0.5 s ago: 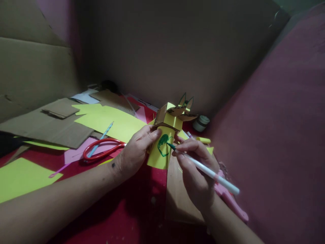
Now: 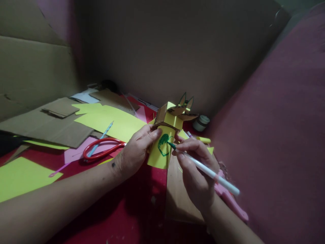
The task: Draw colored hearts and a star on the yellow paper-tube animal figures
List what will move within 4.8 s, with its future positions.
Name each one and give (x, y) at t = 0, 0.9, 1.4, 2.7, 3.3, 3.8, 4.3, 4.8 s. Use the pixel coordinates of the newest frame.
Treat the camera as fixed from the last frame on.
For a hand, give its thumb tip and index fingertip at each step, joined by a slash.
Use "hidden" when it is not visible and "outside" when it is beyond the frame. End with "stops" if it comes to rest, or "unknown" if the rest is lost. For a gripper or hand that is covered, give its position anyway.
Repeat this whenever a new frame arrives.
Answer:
white marker with green tip: (204, 168) (203, 167) (201, 167) stops
left hand: (165, 128)/(169, 131) (166, 129)/(170, 133) (166, 127)/(170, 129) (165, 125)/(169, 124) (165, 126)/(168, 128) stops

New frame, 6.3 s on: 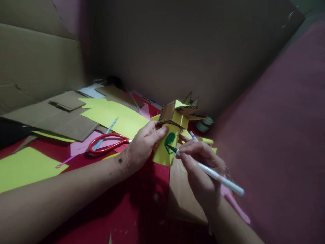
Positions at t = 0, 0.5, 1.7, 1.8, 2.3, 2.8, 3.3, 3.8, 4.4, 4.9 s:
right hand: (182, 155)/(181, 157) (183, 155)/(183, 159) (183, 156)/(185, 158) (183, 156)/(184, 157) (182, 155)/(181, 156) (183, 156)/(184, 158) (184, 153)/(184, 153) (185, 152)/(186, 152) (187, 151)/(187, 151) (188, 151)/(188, 150)

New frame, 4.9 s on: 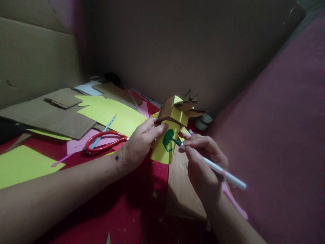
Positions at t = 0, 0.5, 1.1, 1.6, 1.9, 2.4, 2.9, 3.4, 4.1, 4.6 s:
right hand: (187, 149)/(187, 147) (186, 149)/(187, 149) (183, 153)/(185, 154) (184, 154)/(183, 157) (182, 153)/(183, 155) (181, 153)/(181, 155) (183, 154)/(183, 157) (183, 155)/(184, 158) (184, 156)/(186, 160) (183, 154)/(185, 158)

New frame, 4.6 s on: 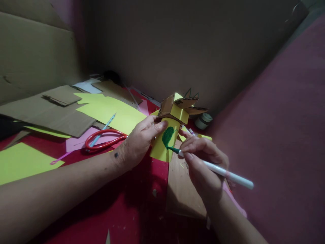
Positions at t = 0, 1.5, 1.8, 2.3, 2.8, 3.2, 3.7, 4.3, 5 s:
white marker with green tip: (210, 166) (213, 167) (211, 167) (210, 165) (212, 165) (215, 166) (217, 188) (206, 190) (206, 191)
left hand: (170, 120)/(174, 120) (171, 121)/(173, 124) (171, 120)/(173, 126) (171, 121)/(174, 125) (171, 119)/(173, 126) (171, 115)/(175, 122) (175, 122)/(175, 128) (175, 125)/(174, 128) (174, 125)/(175, 132)
right hand: (183, 152)/(185, 156) (185, 153)/(189, 157) (184, 153)/(187, 158) (184, 150)/(186, 152) (188, 150)/(190, 153) (190, 149)/(189, 142) (186, 165)/(189, 161) (177, 167)/(181, 166) (177, 164)/(182, 165)

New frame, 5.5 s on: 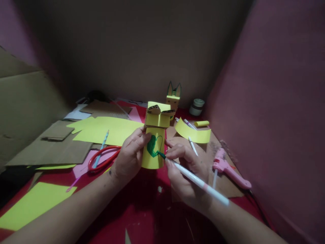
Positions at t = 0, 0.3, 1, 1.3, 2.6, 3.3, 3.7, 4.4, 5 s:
white marker with green tip: (193, 178) (193, 178) (196, 176) (195, 178) (197, 179) (196, 178) (196, 178) (200, 172) (199, 172)
right hand: (167, 161)/(167, 162) (167, 162)/(168, 162) (171, 160)/(170, 162) (171, 161)/(170, 162) (172, 161)/(171, 163) (172, 160)/(172, 161) (171, 160)/(171, 161) (174, 154)/(176, 155) (174, 155)/(177, 156)

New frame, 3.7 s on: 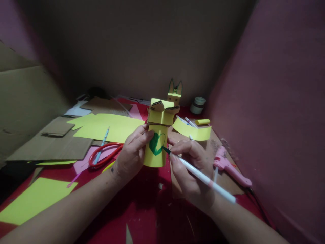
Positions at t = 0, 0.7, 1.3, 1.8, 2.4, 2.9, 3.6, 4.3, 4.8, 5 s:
white marker with green tip: (199, 174) (202, 168) (201, 168) (201, 171) (201, 173) (203, 172) (201, 171) (201, 175) (200, 178) (199, 181)
left hand: (155, 126)/(162, 128) (157, 128)/(162, 128) (157, 129)/(161, 130) (156, 129)/(162, 127) (156, 129)/(163, 134) stops
right hand: (173, 156)/(173, 158) (176, 151)/(178, 152) (176, 151)/(178, 152) (175, 154)/(177, 157) (175, 156)/(176, 159) (176, 154)/(179, 158) (176, 153)/(177, 155) (174, 158)/(176, 161) (172, 161)/(173, 163) (170, 164)/(171, 166)

